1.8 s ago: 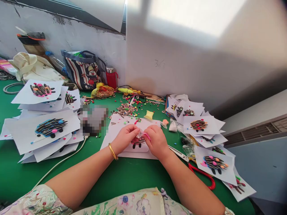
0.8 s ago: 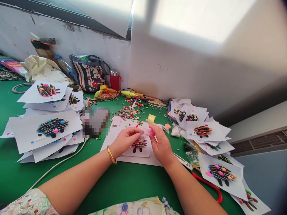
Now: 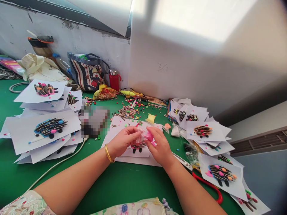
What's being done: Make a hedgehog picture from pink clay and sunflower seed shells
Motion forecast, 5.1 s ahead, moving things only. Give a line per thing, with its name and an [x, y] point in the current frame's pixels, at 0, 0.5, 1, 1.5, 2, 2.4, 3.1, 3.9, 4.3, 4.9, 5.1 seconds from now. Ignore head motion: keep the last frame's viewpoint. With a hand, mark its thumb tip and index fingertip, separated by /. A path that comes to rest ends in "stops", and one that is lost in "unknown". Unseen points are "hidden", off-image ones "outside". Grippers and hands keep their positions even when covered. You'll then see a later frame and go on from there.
clear plastic packet of pink clay: [147, 136] [145, 136] [145, 136] [148, 136] [145, 139] [143, 140] [146, 136] [148, 135] [149, 134] [147, 137] [146, 138]
left hand: [142, 133]/[142, 133] [143, 138]/[144, 135] [143, 137]/[145, 134] [145, 139]/[148, 134] [142, 135]/[144, 134] [144, 137]/[143, 137] [141, 134]/[136, 130] [142, 136]/[144, 132] [139, 134]/[144, 132] [145, 139]/[146, 139] [145, 140]/[146, 141]
right hand: [147, 140]/[147, 128] [149, 139]/[146, 128] [146, 141]/[144, 129] [149, 138]/[147, 134] [146, 139]/[144, 128] [147, 139]/[140, 135] [146, 140]/[145, 133] [148, 138]/[148, 136] [148, 138]/[149, 133] [147, 138]/[147, 136] [146, 139]/[147, 138]

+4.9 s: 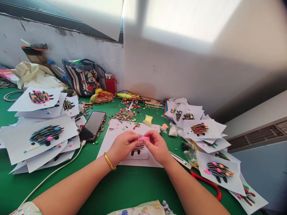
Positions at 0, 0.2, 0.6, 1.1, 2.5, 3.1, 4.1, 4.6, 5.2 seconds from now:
clear plastic packet of pink clay: [143, 139] [143, 140] [142, 140] [143, 141] [143, 139] [150, 141] [155, 128] stops
small piece of pink clay: hidden hidden hidden hidden hidden [135, 132] [146, 142] [141, 143] [149, 146]
left hand: [142, 141]/[143, 141] [142, 142]/[143, 143] [140, 141]/[142, 140] [140, 139]/[140, 140] [137, 136]/[139, 137] [136, 134]/[138, 135] [143, 139]/[141, 133] [142, 138]/[140, 145] [144, 143]/[143, 150]
right hand: [144, 140]/[145, 138] [143, 141]/[144, 140] [144, 140]/[145, 140] [145, 139]/[146, 139] [147, 137]/[148, 137] [148, 135]/[150, 135] [143, 141]/[140, 139] [140, 145]/[139, 139] [143, 145]/[141, 142]

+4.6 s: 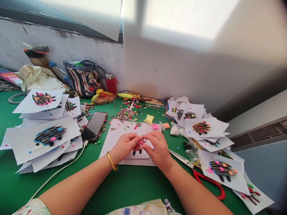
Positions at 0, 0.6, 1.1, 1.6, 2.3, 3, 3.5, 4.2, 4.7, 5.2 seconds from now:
small piece of pink clay: [142, 142] [151, 145] [147, 146] [148, 144] [147, 143] [145, 143] [149, 144] [148, 142] [148, 143] hidden
left hand: [143, 138]/[141, 144] [145, 142]/[145, 149] [145, 143]/[144, 149] [144, 140]/[143, 149] [144, 139]/[143, 146] [144, 141]/[142, 147] [145, 141]/[144, 148] [144, 139]/[143, 146] stops
right hand: [141, 145]/[140, 138] [145, 144]/[143, 142] [142, 146]/[142, 145] [145, 144]/[143, 141] [145, 143]/[141, 140] [144, 145]/[141, 142] [143, 145]/[142, 142] [145, 142]/[142, 140] [145, 142]/[143, 141] [145, 142]/[143, 143]

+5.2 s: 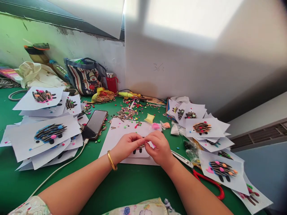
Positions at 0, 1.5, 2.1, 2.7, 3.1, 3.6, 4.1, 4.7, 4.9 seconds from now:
left hand: [146, 140]/[144, 145] [104, 123]/[100, 109] [105, 122]/[98, 108] [94, 125]/[99, 105] [94, 117]/[97, 101] [94, 122]/[97, 108] [94, 127]/[97, 110] [98, 125]/[98, 109] [98, 125]/[99, 109]
right hand: [146, 142]/[143, 142] [147, 136]/[146, 134] [149, 138]/[146, 134] stops

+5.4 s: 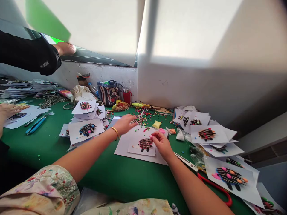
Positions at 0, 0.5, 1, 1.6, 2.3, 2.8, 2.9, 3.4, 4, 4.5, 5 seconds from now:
small piece of pink clay: [152, 137] [151, 139] [150, 139] [147, 139] [149, 135] [151, 138] [150, 136] [147, 139] [142, 139] stops
left hand: [138, 124]/[137, 120] [152, 138]/[150, 140] [150, 139]/[148, 139] [146, 139]/[150, 139] [143, 135]/[146, 135] [141, 131]/[142, 133] [140, 130]/[141, 130] [140, 133]/[142, 133] [140, 139]/[142, 141] stops
right hand: [151, 136]/[151, 136] [151, 139]/[149, 138] [149, 140]/[149, 141] [148, 140]/[147, 139] [151, 138]/[148, 135] [151, 138]/[151, 140] [152, 137]/[149, 137] [148, 140]/[146, 139] [145, 139]/[143, 139] stops

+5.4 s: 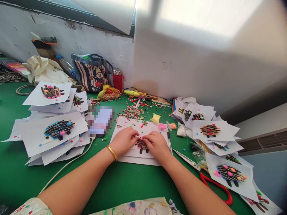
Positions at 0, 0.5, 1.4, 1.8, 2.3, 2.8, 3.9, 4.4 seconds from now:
left hand: [137, 136]/[139, 136] [139, 135]/[139, 136] [138, 138]/[139, 139] [137, 137]/[139, 135] [138, 133]/[139, 135] [144, 137]/[143, 145] [139, 142]/[138, 143] [140, 142]/[137, 142]

